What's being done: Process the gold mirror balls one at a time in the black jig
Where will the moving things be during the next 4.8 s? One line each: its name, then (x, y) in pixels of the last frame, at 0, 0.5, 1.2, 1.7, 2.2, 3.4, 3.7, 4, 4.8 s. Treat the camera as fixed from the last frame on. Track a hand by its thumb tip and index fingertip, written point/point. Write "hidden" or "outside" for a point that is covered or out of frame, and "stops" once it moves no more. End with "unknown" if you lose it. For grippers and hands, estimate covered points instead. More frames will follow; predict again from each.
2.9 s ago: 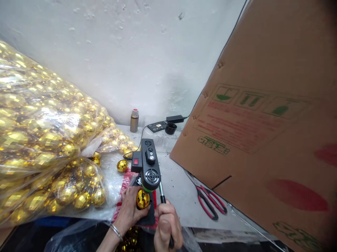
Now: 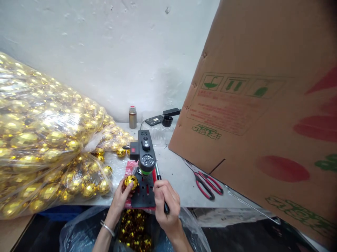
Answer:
gold mirror ball: (131, 183) (142, 184) (144, 184) (144, 185) (144, 185) hidden hidden hidden hidden
gold mirror ball: (121, 153) (121, 153) (121, 153) (121, 153) (121, 153) (121, 153) (120, 155) (129, 162) (140, 182)
black-grip jig lever: (164, 200) (164, 200) (163, 195) (164, 196) (164, 197) (163, 194) (163, 195) (165, 193) (166, 190)
left hand: (132, 181)/(129, 176) (145, 189)/(141, 177) (148, 191)/(143, 180) stops
right hand: (158, 189)/(153, 202) (159, 190)/(154, 201) (162, 195)/(155, 203) (161, 196)/(155, 204) (163, 196)/(155, 203) (161, 187)/(154, 199) (160, 187)/(154, 199) (162, 182)/(156, 195) (161, 181)/(154, 192)

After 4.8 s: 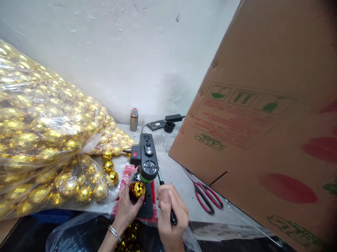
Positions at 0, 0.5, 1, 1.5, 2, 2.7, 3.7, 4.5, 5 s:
gold mirror ball: (113, 178) (113, 178) (113, 178) (113, 178) (113, 178) (113, 178) (115, 176) (126, 189) (133, 186)
black-grip jig lever: (168, 204) (168, 207) (164, 206) (164, 207) (164, 209) (160, 206) (165, 207) (169, 201) (170, 200)
left hand: (141, 193)/(135, 183) (142, 201)/(142, 186) (145, 202)/(143, 189) (144, 201)/(143, 189) (144, 200)/(142, 187) (144, 199)/(143, 184) (120, 177)/(117, 170) (126, 181)/(128, 181) (136, 185)/(130, 180)
right hand: (163, 193)/(155, 205) (164, 195)/(157, 209) (164, 206)/(154, 218) (165, 207)/(153, 217) (162, 209)/(154, 216) (158, 210)/(149, 214) (161, 197)/(154, 211) (164, 188)/(159, 204) (164, 188)/(160, 204)

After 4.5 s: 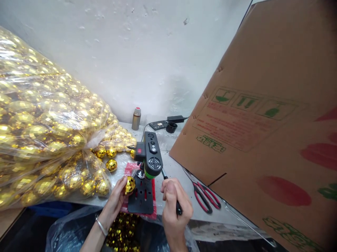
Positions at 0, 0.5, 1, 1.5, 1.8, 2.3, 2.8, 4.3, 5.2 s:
gold mirror ball: (129, 185) (135, 183) (140, 190) (143, 191) (143, 191) (143, 190) (143, 189) hidden hidden
gold mirror ball: (112, 165) (112, 165) (112, 165) (112, 165) (112, 165) (112, 165) (112, 165) (130, 182) (142, 186)
black-grip jig lever: (173, 197) (174, 196) (172, 199) (171, 202) (167, 204) (166, 205) (163, 205) (173, 196) (173, 199)
left hand: (128, 178)/(130, 178) (137, 182)/(131, 177) (141, 196)/(137, 182) (145, 197)/(143, 185) (144, 198)/(142, 186) (144, 197)/(142, 186) (145, 197)/(143, 184) (130, 177)/(127, 176) (143, 191)/(139, 179)
right hand: (168, 184)/(162, 199) (168, 185)/(164, 199) (167, 189)/(161, 200) (168, 195)/(161, 209) (166, 204)/(156, 212) (166, 205)/(156, 213) (161, 208)/(152, 213) (167, 184)/(163, 199) (167, 188)/(162, 200)

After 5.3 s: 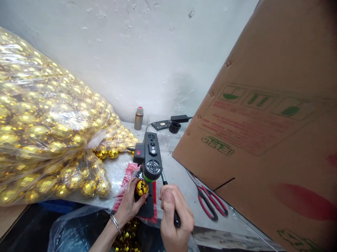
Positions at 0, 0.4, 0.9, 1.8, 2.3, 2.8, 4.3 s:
black-grip jig lever: (171, 206) (172, 207) (171, 209) (167, 212) (166, 212) (165, 210) (177, 202)
clear plastic collection bag: (124, 234) (124, 234) (124, 234) (124, 234) (124, 234) (124, 234) (123, 245)
left hand: (145, 192)/(141, 180) (145, 195)/(143, 181) (146, 199)/(142, 184) (147, 200)/(143, 185) (146, 199)/(143, 185) (147, 199)/(143, 185) outside
right hand: (166, 193)/(160, 206) (167, 193)/(161, 207) (166, 196)/(160, 210) (166, 208)/(154, 217) (165, 209)/(154, 219) (162, 207)/(152, 216) outside/(132, 240)

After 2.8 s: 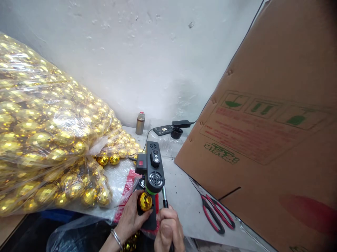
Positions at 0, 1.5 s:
black-grip jig lever: (168, 223) (180, 214)
clear plastic collection bag: (121, 240) outside
left hand: (148, 209)/(144, 193) outside
right hand: (165, 221)/(155, 231) outside

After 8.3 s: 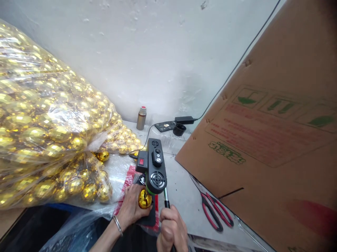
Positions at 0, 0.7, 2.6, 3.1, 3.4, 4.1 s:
gold mirror ball: (103, 156) (103, 156) (117, 163) (139, 194) (142, 195) (144, 198)
left hand: (147, 205)/(147, 192) (148, 205)/(146, 192) (121, 161)/(119, 157) (142, 198)/(140, 186) (143, 197)/(140, 185) (148, 202)/(145, 190)

